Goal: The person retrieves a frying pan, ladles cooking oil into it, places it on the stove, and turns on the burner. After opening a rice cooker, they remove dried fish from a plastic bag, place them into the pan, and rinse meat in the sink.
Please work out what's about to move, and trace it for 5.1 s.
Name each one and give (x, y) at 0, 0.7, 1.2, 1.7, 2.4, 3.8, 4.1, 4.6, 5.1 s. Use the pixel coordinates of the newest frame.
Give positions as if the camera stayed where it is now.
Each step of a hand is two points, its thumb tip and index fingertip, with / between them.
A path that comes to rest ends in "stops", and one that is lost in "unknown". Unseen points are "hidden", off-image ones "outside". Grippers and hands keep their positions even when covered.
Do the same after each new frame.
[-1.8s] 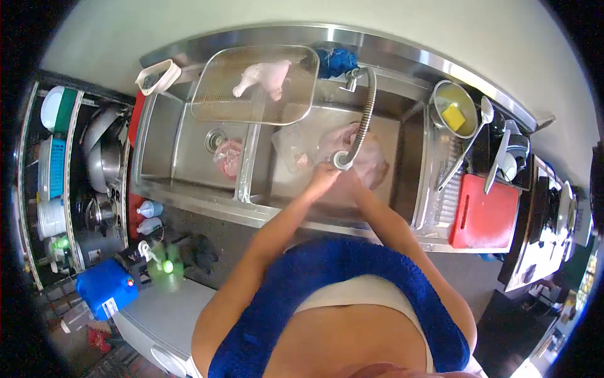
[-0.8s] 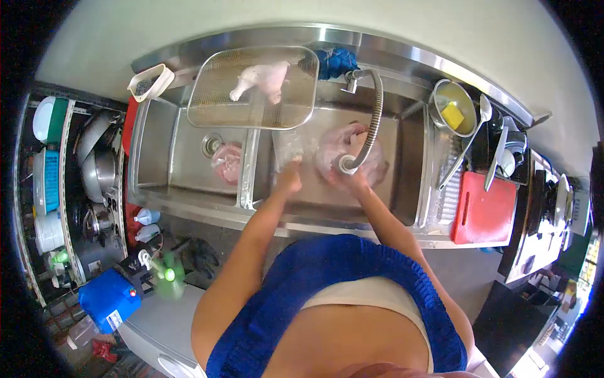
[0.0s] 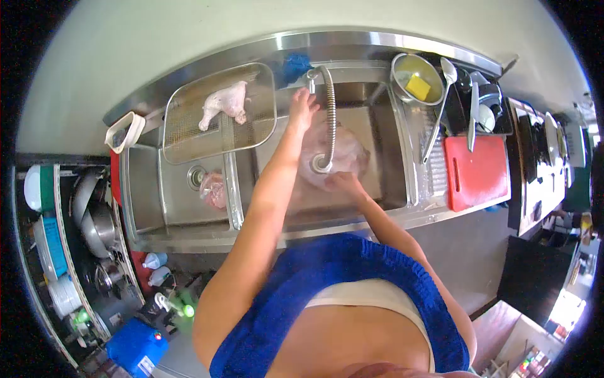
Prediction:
large plastic bag of raw chicken: (334, 156) (332, 158) (342, 174) stops
small plastic bag of pink meat: (213, 190) (213, 190) (213, 190) (213, 190) (213, 190) (213, 190) (219, 189) (217, 192) (201, 221)
left hand: (307, 89)/(305, 87) (317, 140)/(320, 138) (335, 163)/(336, 161) (301, 183)/(297, 176) (311, 89)/(306, 89) (255, 175)/(261, 175) (210, 183)/(209, 182) (210, 187)/(211, 186) (185, 219)/(183, 225)
right hand: (330, 172)/(327, 178) (332, 185)/(335, 166) (358, 187)/(363, 189) (371, 187)/(377, 189) (378, 197)/(376, 189) (373, 197)/(372, 187) (376, 194)/(373, 186) (378, 195)/(378, 187) (380, 198)/(379, 185)

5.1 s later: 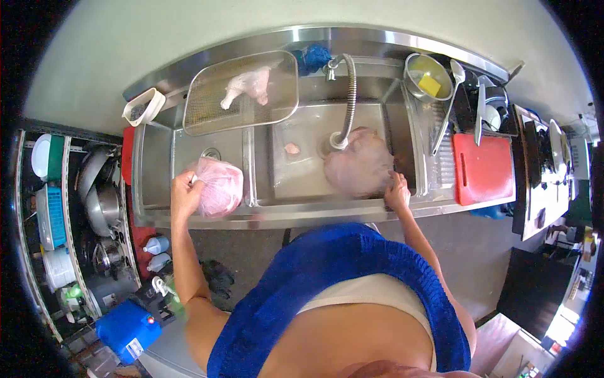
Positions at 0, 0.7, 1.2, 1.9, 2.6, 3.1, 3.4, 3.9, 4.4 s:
small plastic bag of pink meat: (216, 186) (378, 166) (365, 112) (359, 119) stops
empty clear plastic bag: hidden hidden hidden (295, 142) (288, 149) (283, 155) stops
left hand: (201, 180)/(199, 185) (376, 149)/(372, 146) (373, 105)/(370, 102) (300, 149)/(285, 147) (314, 149)/(313, 144) (329, 158)/(329, 152) (332, 167)/(336, 155) (330, 155)/(331, 144) (328, 151)/(328, 152)
right hand: (391, 182)/(391, 170) (411, 185)/(413, 169) (400, 182)/(406, 169) (397, 180)/(404, 166) (394, 181)/(402, 168) (389, 177)/(398, 162) (332, 166)/(334, 156) (322, 154)/(330, 147) (331, 171)/(327, 160)

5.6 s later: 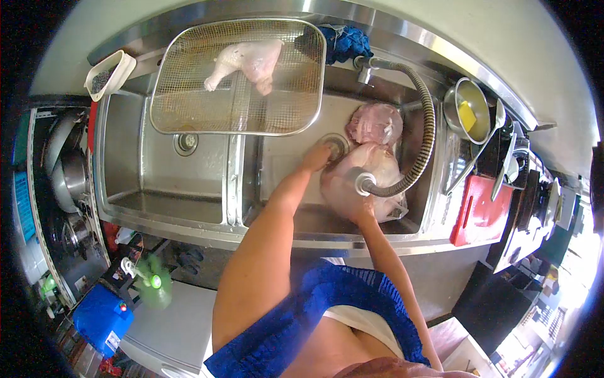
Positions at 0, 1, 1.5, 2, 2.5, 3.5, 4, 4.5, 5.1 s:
round metal drain strainer: (333, 146) (334, 147) (333, 147) (333, 147) (333, 147) (331, 209) (342, 232) (350, 237) (338, 222)
left hand: (327, 152)/(329, 150) (324, 152)/(326, 149) (327, 152)/(330, 149) (327, 154)/(329, 148) (325, 154)/(328, 149) (319, 225)/(322, 222) (333, 255)/(332, 255) (340, 262)/(341, 260) (263, 284)/(258, 281)
right hand: (333, 194)/(335, 183) (332, 191)/(331, 185) (332, 194)/(331, 184) (331, 195)/(329, 182) (332, 195)/(332, 178) (349, 232)/(350, 215) (350, 250)/(353, 236) (358, 255)/(363, 240) (341, 244)/(338, 240)

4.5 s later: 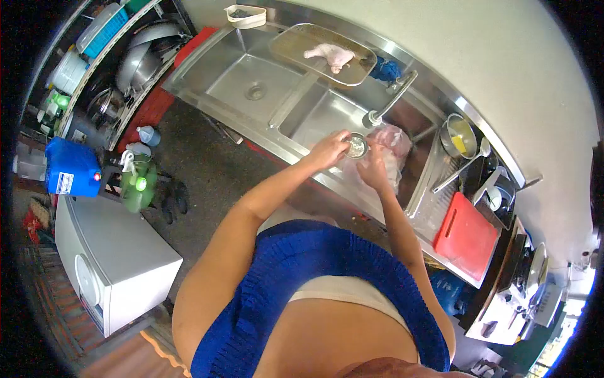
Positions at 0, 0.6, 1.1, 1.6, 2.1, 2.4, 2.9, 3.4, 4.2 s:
round metal drain strainer: (356, 146) (348, 140) (280, 102) (231, 80) (221, 59) (215, 58) (200, 48) (171, 30) hidden
red plastic bin lid: (193, 44) (193, 44) (193, 44) (193, 44) (193, 44) (193, 44) (195, 40) (195, 19) (195, 16)
left hand: (345, 150)/(347, 146) (283, 137)/(289, 118) (192, 203)/(188, 196) (169, 127)/(169, 128) (171, 82)/(173, 86) (187, 68)/(190, 71) (181, 51)/(185, 55) (190, 11)/(192, 16) (191, 7)/(191, 14)
right hand: (357, 159)/(367, 136) (348, 148)/(347, 144) (284, 110)/(280, 107) (234, 85)/(232, 80) (221, 63)/(221, 61) (214, 62)/(213, 60) (199, 52)/(197, 49) (175, 29)/(175, 28) (184, 37)/(185, 38)

